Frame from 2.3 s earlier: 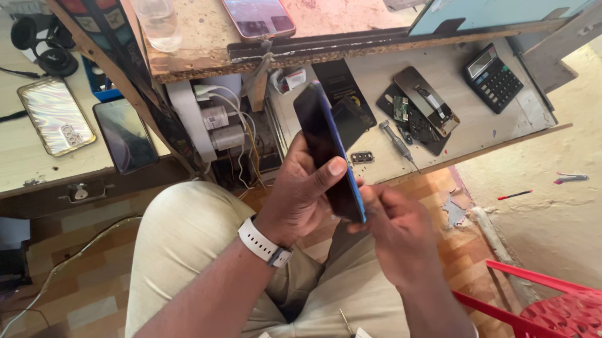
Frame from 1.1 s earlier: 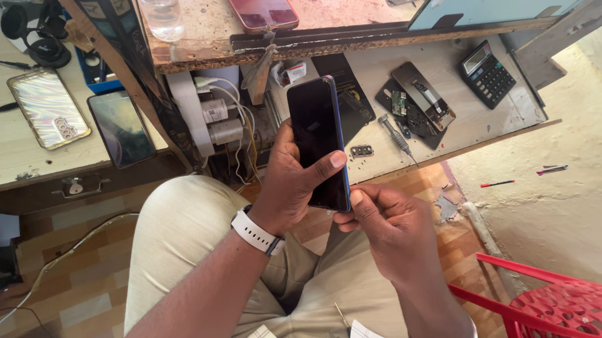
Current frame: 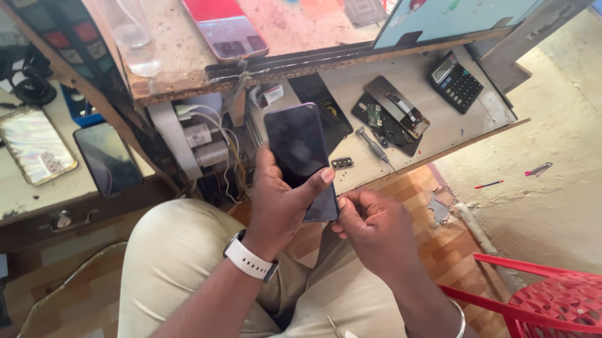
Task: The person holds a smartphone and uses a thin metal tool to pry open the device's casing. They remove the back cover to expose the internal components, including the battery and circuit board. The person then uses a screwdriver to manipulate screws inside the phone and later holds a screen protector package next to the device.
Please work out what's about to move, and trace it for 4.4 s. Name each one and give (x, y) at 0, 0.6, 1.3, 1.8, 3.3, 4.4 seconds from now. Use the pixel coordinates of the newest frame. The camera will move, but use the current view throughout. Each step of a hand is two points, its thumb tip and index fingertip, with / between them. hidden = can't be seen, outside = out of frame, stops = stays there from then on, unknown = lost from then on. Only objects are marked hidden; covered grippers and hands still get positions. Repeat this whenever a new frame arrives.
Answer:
blue smartphone: (302, 160) (311, 166) (307, 173) (306, 166) hidden (569, 138)
white string with ejector pins and small tools: (538, 170) (538, 170) (538, 170) (538, 170) (538, 170) (510, 284)
left hand: (330, 169)/(300, 138) (332, 184)/(314, 139) (329, 184)/(312, 143) (336, 179)/(305, 141) (249, 189)/(202, 160) outside/(564, 121)
right hand: (339, 202)/(334, 209) (336, 228)/(331, 225) (328, 227)/(327, 228) (335, 219)/(331, 220) outside outside

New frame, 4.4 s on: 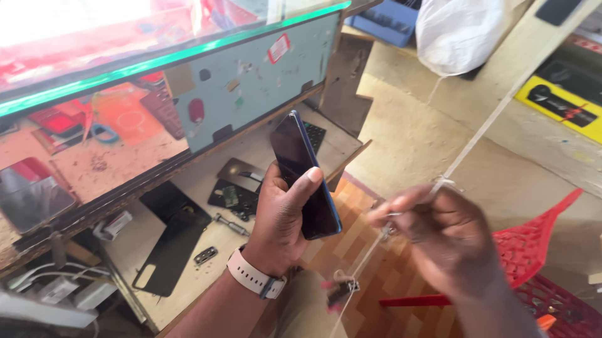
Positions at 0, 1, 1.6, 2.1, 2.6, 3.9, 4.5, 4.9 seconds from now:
blue smartphone: (305, 172) (320, 159) (313, 161) (317, 167) (321, 166) (319, 161) (310, 162) (306, 163)
white string with ejector pins and small tools: (342, 289) (347, 242) (350, 255) (339, 269) (345, 239) (326, 264) (325, 257) (334, 244)
left hand: (315, 172)/(307, 158) (344, 162)/(320, 141) (342, 163)/(311, 149) (337, 159)/(314, 150) (342, 157)/(318, 156) (333, 165)/(325, 143) (330, 163)/(313, 141) (329, 162)/(304, 149)
right hand: (403, 217)/(398, 211) (383, 195)/(376, 188) (372, 186)/(367, 185) (367, 184)/(365, 186) (367, 181)/(364, 183) (364, 202)/(360, 194) (359, 193)/(356, 188) (355, 184)/(353, 183)

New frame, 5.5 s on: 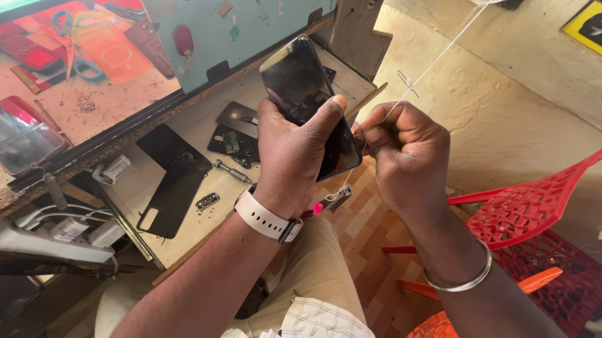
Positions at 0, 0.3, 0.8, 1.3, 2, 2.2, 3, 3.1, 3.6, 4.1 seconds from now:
blue smartphone: (309, 103) (310, 106) (305, 104) (262, 250) (149, 327) (137, 330) (141, 321) (151, 313) (170, 310) outside
white string with ejector pins and small tools: (334, 199) (336, 192) (244, 225) (346, 223) (331, 143) stops
left hand: (337, 96)/(302, 92) (334, 96)/(302, 99) (334, 102)/(295, 103) (280, 261)/(259, 219) outside/(172, 282) outside/(166, 297) outside/(168, 312) outside/(178, 303) outside/(192, 301) outside/(158, 315)
right hand: (365, 122)/(364, 124) (361, 120)/(362, 122) (367, 126)/(364, 120) (421, 132)/(420, 133) (375, 152)/(383, 150) (340, 164)/(346, 157) (153, 156)/(189, 132) (149, 155)/(182, 132) (154, 154)/(172, 127) (137, 205)/(153, 186)

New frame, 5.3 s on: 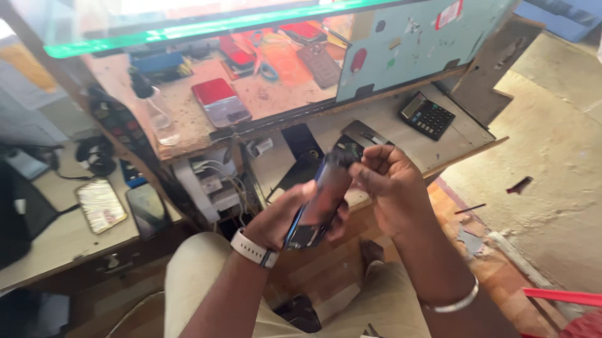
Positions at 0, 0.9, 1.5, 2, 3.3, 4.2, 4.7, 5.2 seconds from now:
blue smartphone: (322, 199) (285, 173) (288, 175) (290, 171) (287, 193) (286, 195) (295, 180) (313, 187)
left hand: (311, 182)/(350, 187) (283, 182)/(283, 169) (297, 184)/(290, 169) (299, 181)/(293, 166) (311, 212)/(306, 190) (311, 213)/(305, 193) (308, 198)/(315, 156) (307, 163)/(313, 154)
right hand: (356, 168)/(366, 152) (321, 192)/(339, 169) (329, 183)/(349, 168) (327, 181)/(347, 172) (324, 197)/(333, 188) (322, 198)/(328, 190) (333, 174)/(333, 162) (331, 175)/(326, 168)

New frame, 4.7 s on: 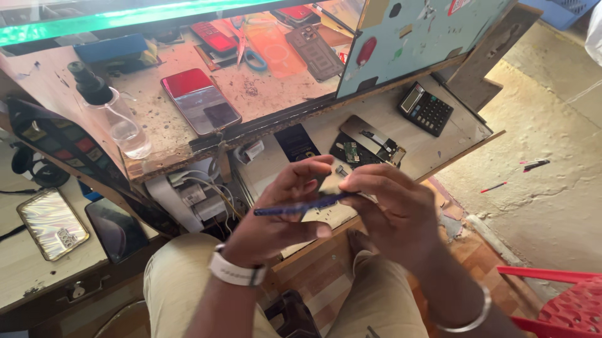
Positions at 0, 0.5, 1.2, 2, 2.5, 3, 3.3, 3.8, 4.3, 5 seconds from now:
blue smartphone: (301, 205) (319, 207) (309, 196) (305, 197) (304, 195) (305, 201) (305, 208) (305, 219) (302, 229) (299, 202)
left hand: (320, 230)/(324, 175) (311, 179)/(315, 166) (309, 178)/(303, 161) (310, 176)/(299, 165) (309, 174)/(297, 167) (314, 178)/(303, 171) (314, 182)/(307, 174) (312, 185)/(319, 192) (316, 194)/(325, 199) (280, 166)/(305, 156)
right hand: (346, 196)/(348, 183) (341, 193)/(333, 184) (334, 197)/(329, 197) (331, 193)/(323, 202) (327, 186)/(327, 192) (327, 162)/(317, 146) (331, 156)/(322, 155) (324, 216)/(323, 200) (322, 224)/(327, 220) (324, 206)/(340, 186)

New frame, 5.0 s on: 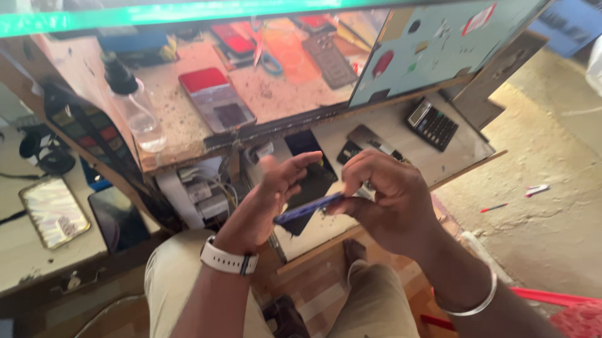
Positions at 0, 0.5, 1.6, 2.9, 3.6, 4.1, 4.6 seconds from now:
blue smartphone: (310, 207) (313, 184) (323, 194) (322, 186) (316, 200) (311, 196) (301, 170)
left hand: (291, 171)/(315, 161) (326, 200)/(326, 200) (325, 209)/(329, 193) (308, 195)/(308, 184) (323, 207)/(323, 193) (289, 173)/(293, 179) (311, 186)/(301, 157)
right hand: (335, 213)/(352, 193) (331, 176)/(348, 175) (320, 217)/(357, 194) (357, 184)/(380, 181) (321, 204)/(353, 197) (332, 238)/(336, 195) (322, 203)/(313, 186)

